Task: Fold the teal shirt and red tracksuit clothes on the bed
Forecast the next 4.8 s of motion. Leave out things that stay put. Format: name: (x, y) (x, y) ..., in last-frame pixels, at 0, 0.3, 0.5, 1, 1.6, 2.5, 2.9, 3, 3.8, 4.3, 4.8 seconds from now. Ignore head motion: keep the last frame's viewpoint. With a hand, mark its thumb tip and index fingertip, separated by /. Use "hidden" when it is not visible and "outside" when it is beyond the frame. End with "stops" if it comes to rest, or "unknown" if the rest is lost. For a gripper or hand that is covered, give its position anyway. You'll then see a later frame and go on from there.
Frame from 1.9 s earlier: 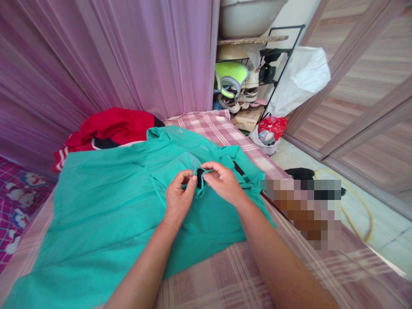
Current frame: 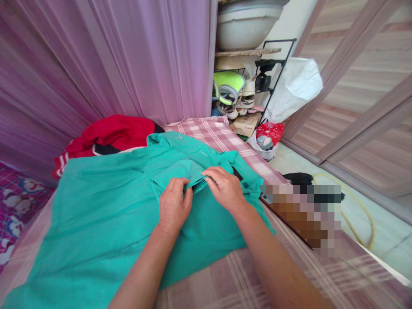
teal long-sleeved shirt: (148, 204) (149, 203) (149, 207) (154, 204) (148, 206) (154, 202) (147, 216) (147, 214) (149, 209) (145, 213) (147, 218)
left hand: (188, 186)/(190, 183) (206, 197)/(202, 185) (203, 198)/(205, 178) (142, 117)/(133, 108) (179, 225)/(181, 207) (181, 219)/(180, 203) (182, 271)/(181, 253) (184, 283)/(183, 263) (183, 279)/(187, 262) (187, 282)/(192, 258) (189, 285)/(193, 256)
right hand: (206, 177)/(200, 175) (215, 177)/(206, 174) (217, 176)/(210, 170) (219, 171)/(213, 167) (210, 183)/(210, 178) (236, 218)/(229, 203) (247, 222)/(242, 219) (256, 225)/(252, 220) (258, 208)/(256, 203) (208, 240)/(200, 221) (194, 228)/(189, 206)

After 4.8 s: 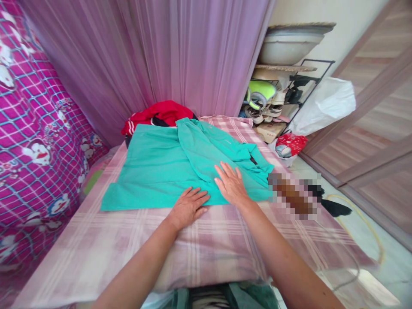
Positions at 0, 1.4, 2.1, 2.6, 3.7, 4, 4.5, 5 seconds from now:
left hand: (207, 210)/(211, 198) (169, 194)/(172, 190) (164, 195)/(163, 185) (144, 193)/(139, 182) (139, 191)/(139, 182) (140, 189)/(138, 180) (174, 187)/(173, 177) (173, 188)/(172, 178)
right hand: (215, 180)/(213, 168) (215, 183)/(216, 175) (203, 180)/(199, 174) (196, 187)/(198, 175) (240, 178)/(239, 172) (239, 174)/(237, 167) (242, 162)/(231, 158) (211, 150)/(208, 150)

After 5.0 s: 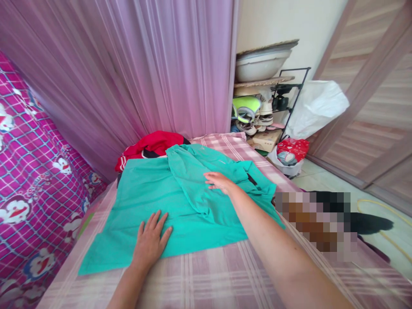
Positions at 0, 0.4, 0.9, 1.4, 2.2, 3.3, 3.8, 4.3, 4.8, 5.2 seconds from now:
teal long-sleeved shirt: (180, 202) (181, 202) (182, 200) (179, 197) (177, 197) (181, 197) (180, 198) (179, 194) stops
left hand: (168, 229)/(167, 214) (193, 215)/(193, 201) (205, 224)/(204, 207) (205, 225)/(205, 209) (205, 223)/(204, 207) (201, 221)/(201, 205) (198, 211)/(193, 214) (218, 184)/(220, 178) (212, 182)/(211, 171) (239, 241)/(238, 219)
right hand: (204, 176)/(202, 176) (192, 160)/(194, 155) (194, 162)/(193, 157) (189, 181)/(188, 172) (222, 197)/(220, 189) (256, 204)/(255, 207) (256, 206)/(253, 201) (260, 212)/(256, 202) (261, 210)/(259, 199) (241, 209)/(237, 198)

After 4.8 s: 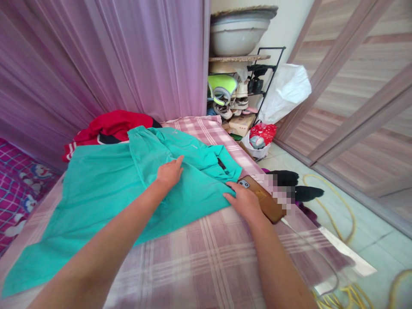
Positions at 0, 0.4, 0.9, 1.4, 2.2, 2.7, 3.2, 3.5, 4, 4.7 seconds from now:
teal long-sleeved shirt: (142, 182) (140, 185) (142, 191) (147, 189) (143, 189) (142, 188) (141, 190) (143, 190) (150, 190) (152, 192)
left hand: (181, 169)/(181, 158) (204, 225)/(205, 205) (164, 240)/(166, 216) (130, 236)/(134, 217) (91, 238)/(91, 222) (90, 236)/(90, 222) (95, 231)/(93, 216) (94, 231)/(92, 216) (114, 178)/(116, 171) (142, 136)/(135, 133)
right hand: (227, 193)/(226, 183) (208, 195)/(205, 184) (203, 199)/(201, 185) (200, 211)/(197, 197) (184, 212)/(183, 196) (183, 214)/(183, 200) (191, 199)/(192, 192) (213, 179)/(210, 182) (211, 185)/(210, 185) (210, 185)/(208, 186)

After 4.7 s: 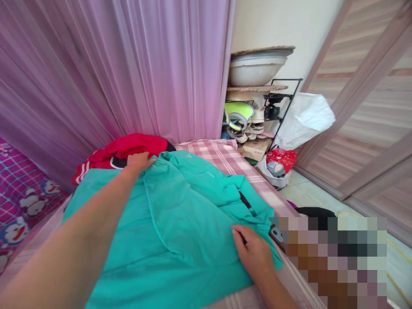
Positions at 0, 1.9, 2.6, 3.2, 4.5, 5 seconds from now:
teal long-sleeved shirt: (161, 230) (152, 238) (150, 234) (157, 226) (156, 226) (160, 227)
left hand: (156, 160)/(149, 155) (17, 278)/(15, 269) (126, 253)/(136, 231) (161, 244)/(162, 223) (160, 243)/(158, 220) (137, 253)/(135, 228)
right hand: (234, 231)/(230, 229) (250, 233)/(243, 227) (180, 244)/(175, 227) (169, 261)/(172, 235) (171, 241)/(172, 223) (172, 240)/(174, 223)

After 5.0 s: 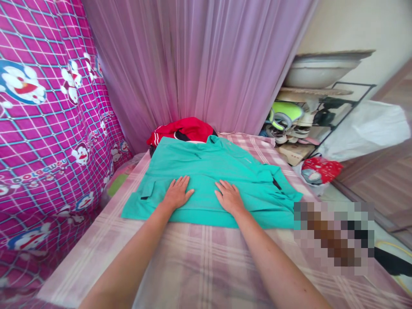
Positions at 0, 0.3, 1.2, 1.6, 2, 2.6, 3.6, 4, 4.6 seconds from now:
left hand: (193, 191)/(190, 179) (171, 181)/(168, 172) (169, 188)/(166, 178) (168, 188)/(165, 178) (167, 187)/(164, 178) (167, 187)/(163, 177) (166, 188)/(163, 177) (166, 187)/(163, 177) (173, 184)/(170, 174)
right hand: (216, 191)/(215, 183) (216, 191)/(215, 183) (191, 191)/(192, 181) (236, 197)/(237, 188) (250, 199)/(249, 192) (275, 198)/(277, 190) (271, 198)/(270, 192) (266, 200)/(266, 191) (264, 202)/(264, 194)

